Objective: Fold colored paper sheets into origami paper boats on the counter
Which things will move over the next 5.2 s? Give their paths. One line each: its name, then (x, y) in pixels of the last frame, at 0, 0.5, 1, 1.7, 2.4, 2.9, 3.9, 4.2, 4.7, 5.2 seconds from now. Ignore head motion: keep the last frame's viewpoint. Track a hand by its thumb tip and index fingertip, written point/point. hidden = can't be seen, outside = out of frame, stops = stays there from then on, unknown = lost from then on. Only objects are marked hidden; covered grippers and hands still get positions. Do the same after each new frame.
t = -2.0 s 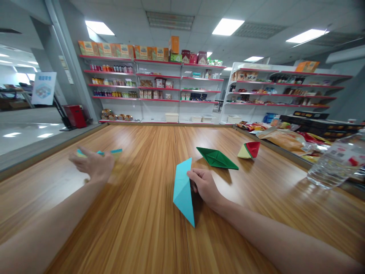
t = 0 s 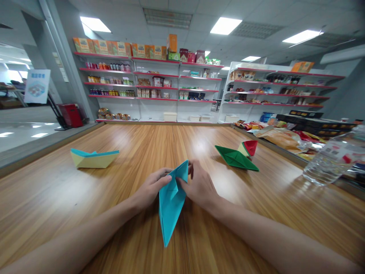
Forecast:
light blue origami paper: (172, 200) (172, 207) (174, 215) (174, 206) (169, 191) (172, 180) (177, 176) (177, 186) (183, 189) (184, 192)
left hand: (173, 176)/(179, 176) (173, 179)/(167, 190) (178, 184)/(180, 185) (174, 190)/(185, 184) (169, 177)/(177, 167) (172, 178)/(170, 160) (165, 162)/(171, 167) (168, 165)/(174, 169) (179, 181)/(181, 169) (177, 190)/(182, 178)
right hand: (181, 177)/(184, 168) (184, 178)/(179, 179) (183, 179)/(181, 183) (185, 175)/(184, 179) (183, 176)/(189, 180) (174, 191)/(179, 187) (191, 169)/(195, 168) (183, 173)/(184, 167) (187, 166)/(186, 176) (192, 165)/(196, 176)

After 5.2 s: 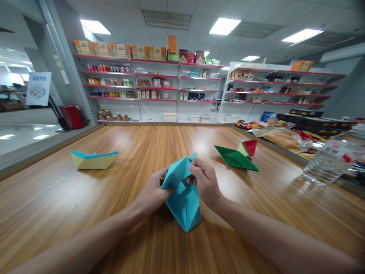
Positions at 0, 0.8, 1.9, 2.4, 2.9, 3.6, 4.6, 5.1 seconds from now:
light blue origami paper: (182, 192) (177, 191) (177, 199) (177, 183) (175, 182) (174, 178) (174, 177) (179, 174)
left hand: (175, 190)/(181, 178) (173, 177)/(182, 169) (167, 166)/(182, 171) (159, 165)/(164, 166) (156, 160)/(153, 164) (158, 158)/(153, 161) (155, 159)/(154, 156) (155, 158)/(159, 159)
right hand: (190, 165)/(194, 177) (178, 168)/(179, 180) (183, 170)/(177, 174) (190, 162)/(183, 165) (194, 159)/(191, 168) (193, 158)/(192, 168) (193, 159)/(194, 170) (195, 160)/(195, 170)

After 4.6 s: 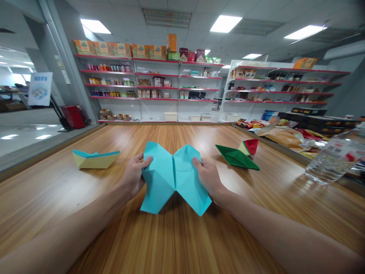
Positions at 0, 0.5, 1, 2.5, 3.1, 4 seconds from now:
light blue origami paper: (175, 177) (180, 173) (171, 178) (164, 165) (166, 164) (174, 180)
left hand: (156, 158)/(155, 156) (156, 158)/(160, 159) (160, 168)/(165, 165) (161, 166)/(160, 165) (160, 166)/(159, 164) (166, 186)/(166, 180)
right hand: (194, 158)/(195, 170) (196, 159)/(196, 169) (186, 175)/(177, 170) (187, 172)/(175, 162) (187, 173)/(178, 164) (188, 172)/(181, 162)

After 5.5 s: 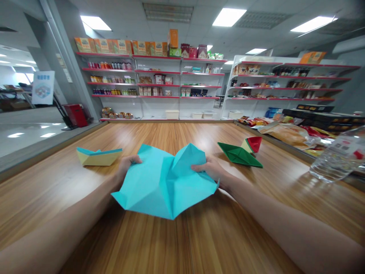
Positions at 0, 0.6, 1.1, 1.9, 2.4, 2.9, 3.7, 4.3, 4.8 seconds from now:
light blue origami paper: (166, 181) (172, 174) (172, 181) (165, 210) (172, 211) (173, 214) (177, 186) (170, 172) (170, 167)
right hand: (192, 167)/(190, 161) (190, 173)/(191, 149) (175, 211)/(174, 177) (177, 206)/(169, 182) (179, 187)/(179, 168) (182, 180)/(188, 162) (191, 168)/(202, 158) (176, 207)/(177, 170) (192, 166)/(198, 159)

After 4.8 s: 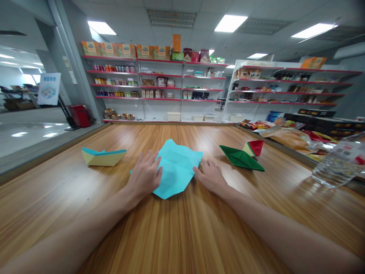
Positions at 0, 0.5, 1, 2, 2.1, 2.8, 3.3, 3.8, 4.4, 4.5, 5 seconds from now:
light blue origami paper: (172, 168) (171, 169) (171, 170) (176, 173) (176, 174) (166, 183) (167, 182) (173, 186) (182, 194) (186, 199) (194, 206)
left hand: (164, 171)/(161, 159) (177, 201)/(178, 171) unknown
right hand: (194, 168)/(200, 161) (193, 172)/(198, 163) (199, 168)/(200, 160) (213, 154)/(208, 150) (212, 155)/(201, 152) (179, 211)/(168, 188) (178, 209)/(168, 189) (180, 202)/(174, 183) (186, 180)/(186, 167) (183, 184)/(183, 168) (182, 185)/(181, 169)

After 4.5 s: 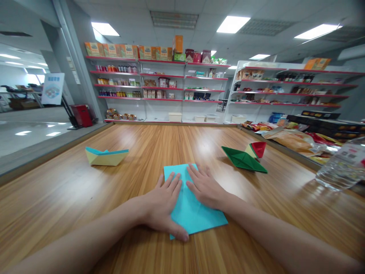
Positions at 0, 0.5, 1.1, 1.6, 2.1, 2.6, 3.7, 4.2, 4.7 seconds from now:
light blue origami paper: (189, 200) (197, 208) (197, 205) (169, 173) (168, 173) (178, 181) (179, 182) (177, 174) (180, 169)
left hand: (184, 238)/(187, 182) (188, 247)/(192, 185) (188, 244)/(190, 185) (173, 191)/(162, 164) unknown
right hand: (187, 185)/(186, 169) (185, 187)/(184, 170) (201, 168)/(201, 164) (197, 172)/(192, 167) (193, 178)/(188, 169) (198, 172)/(191, 169) (196, 177)/(185, 172) (194, 178)/(186, 176) (194, 173)/(191, 176)

